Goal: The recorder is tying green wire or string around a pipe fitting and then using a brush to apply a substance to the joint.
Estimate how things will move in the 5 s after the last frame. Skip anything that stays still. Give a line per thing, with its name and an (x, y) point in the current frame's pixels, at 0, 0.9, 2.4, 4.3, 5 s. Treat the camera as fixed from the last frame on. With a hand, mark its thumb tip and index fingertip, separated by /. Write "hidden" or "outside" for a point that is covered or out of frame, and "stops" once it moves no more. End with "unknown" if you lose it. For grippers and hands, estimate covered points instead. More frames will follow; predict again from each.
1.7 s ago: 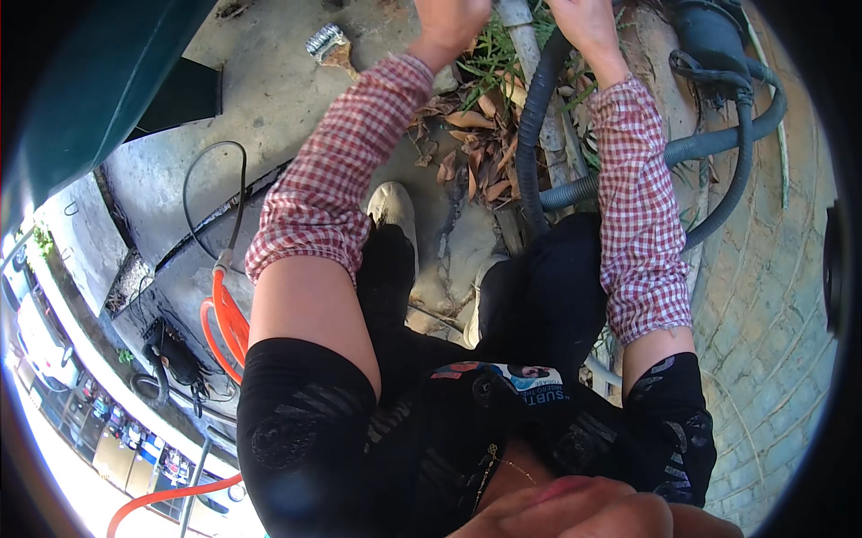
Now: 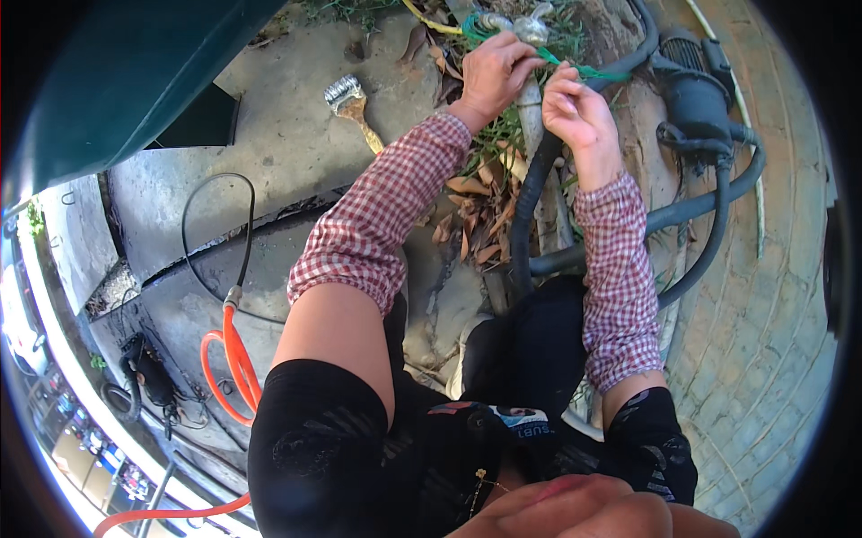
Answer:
green plastic string: (550, 56) (539, 65) (528, 59) (499, 50) (508, 52)
left hand: (541, 57)/(533, 52) (530, 54)/(535, 50) (528, 71)/(529, 60) (511, 56)/(519, 56) (524, 77)/(527, 61)
right hand: (574, 61)/(569, 58) (552, 62)/(559, 65) (550, 63)/(547, 78) (550, 54)/(555, 59) (545, 71)/(538, 77)

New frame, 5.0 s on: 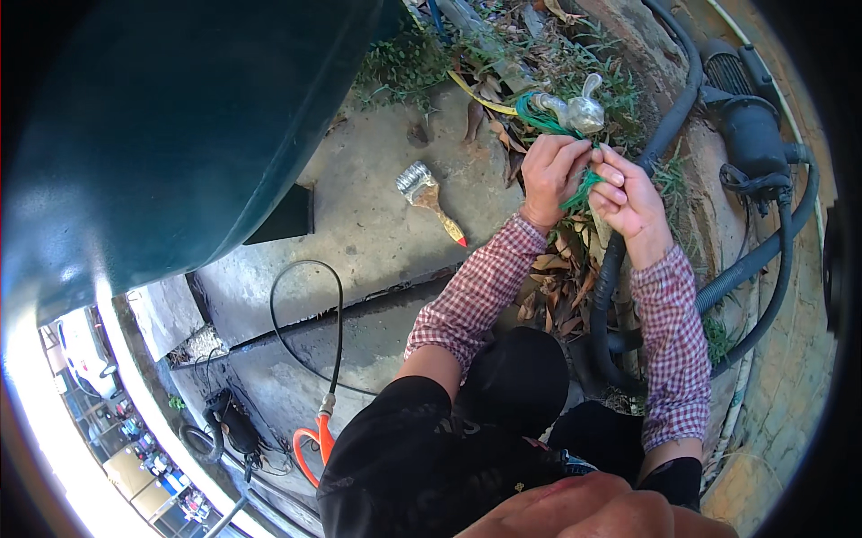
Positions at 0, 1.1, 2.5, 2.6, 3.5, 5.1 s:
green plastic string: (563, 132) (530, 108) hidden hidden (550, 124) (555, 126)
left hand: (582, 155)/(583, 141) (586, 144)/(592, 138) (600, 138)/(604, 130) (605, 140)/(607, 132) (552, 133)/(560, 137) (561, 135)/(571, 127)
right hand: (602, 145)/(596, 157) (606, 148)/(608, 133) (616, 149)/(622, 128) (608, 148)/(612, 137) (602, 120)/(611, 128) (607, 127)/(606, 128)

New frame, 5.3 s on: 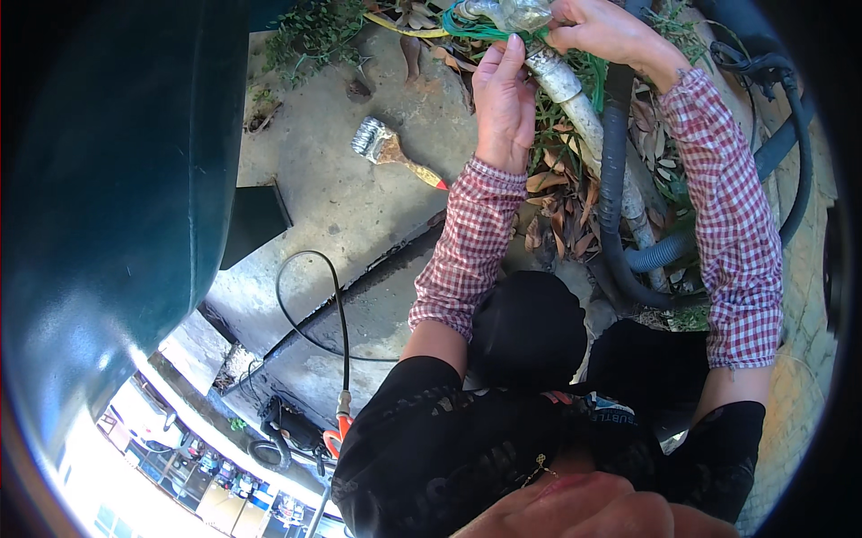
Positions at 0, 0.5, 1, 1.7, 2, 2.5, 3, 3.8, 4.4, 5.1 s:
green plastic string: (498, 34) (517, 36) (494, 33) (530, 58) (545, 71) (540, 47) (539, 68) (482, 30) hidden hidden
left hand: (512, 40)/(522, 32) (514, 39)/(520, 40) (521, 38)/(523, 41) (517, 37)/(526, 42) (511, 36)/(520, 40) (539, 50)/(534, 40) (544, 50)/(541, 36) (551, 40)/(551, 33) (521, 48)/(523, 33) (511, 47)/(508, 43)
right hand: (558, 42)/(580, 44) (543, 53)/(540, 52) (564, 5)/(573, 16) (562, 44)/(596, 48) (541, 60)/(576, 77) (553, 49)/(553, 71) (578, 39)/(562, 45) (588, 45)/(592, 38) (535, 17)/(550, 29) (536, 43)/(557, 63)

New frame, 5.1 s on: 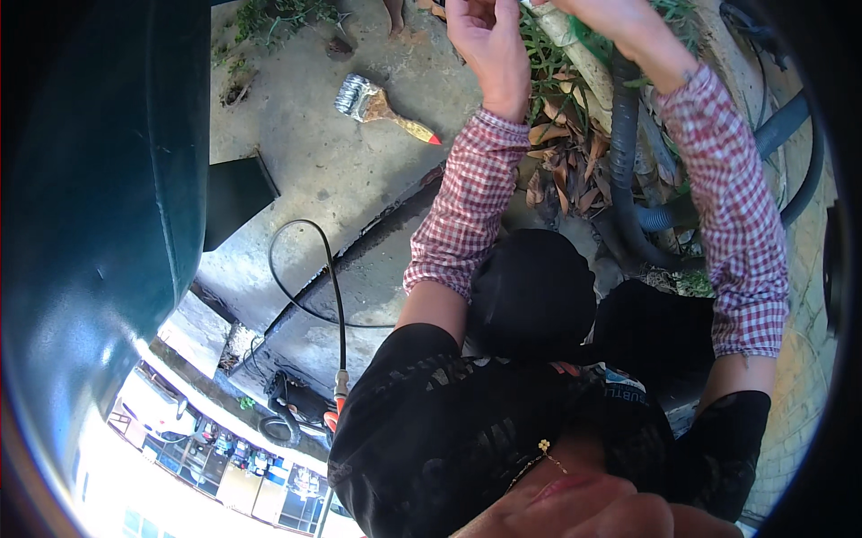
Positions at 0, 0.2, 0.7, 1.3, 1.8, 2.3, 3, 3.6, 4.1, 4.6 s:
green plastic string: hidden hidden outside (525, 4) outside outside outside outside stops
left hand: outside outside (512, 5)/outside outside outside (542, 10)/outside outside outside outside outside
right hand: outside/(559, 6) outside/(562, 10) (492, 11)/outside (546, 28)/(526, 39) (589, 8)/outside (565, 9)/(565, 27) (560, 27)/(529, 34) outside outside outside

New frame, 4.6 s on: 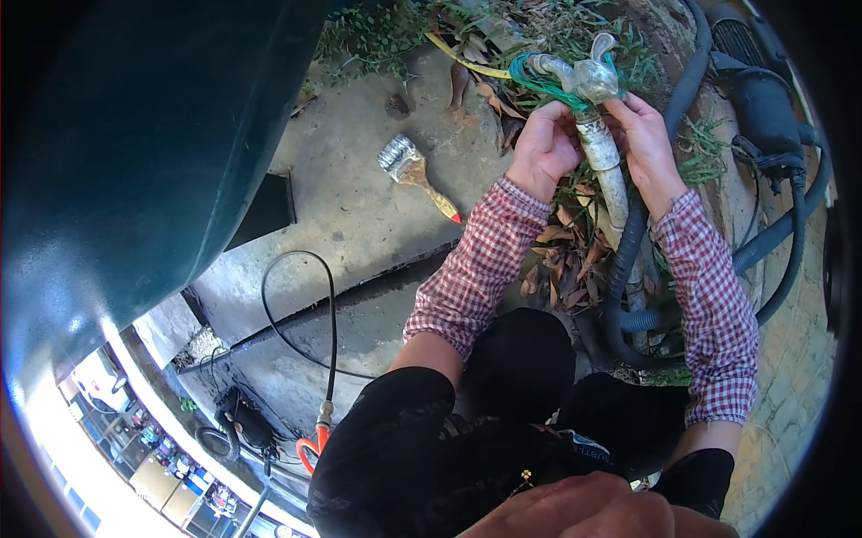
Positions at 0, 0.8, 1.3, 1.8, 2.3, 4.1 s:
green plastic string: (559, 93) (590, 108) (591, 105) (573, 92) (565, 91) hidden
left hand: (571, 102)/(590, 98) (581, 125)/(574, 104) (580, 109)/(577, 100) (564, 104)/(556, 101) (542, 96)/(542, 99) (548, 93)/(543, 100)
right hand: (603, 94)/(597, 94) (604, 113)/(612, 116) (598, 117)/(608, 108) (643, 80)/(628, 80) (607, 75)/(608, 69) (594, 71)/(603, 62)

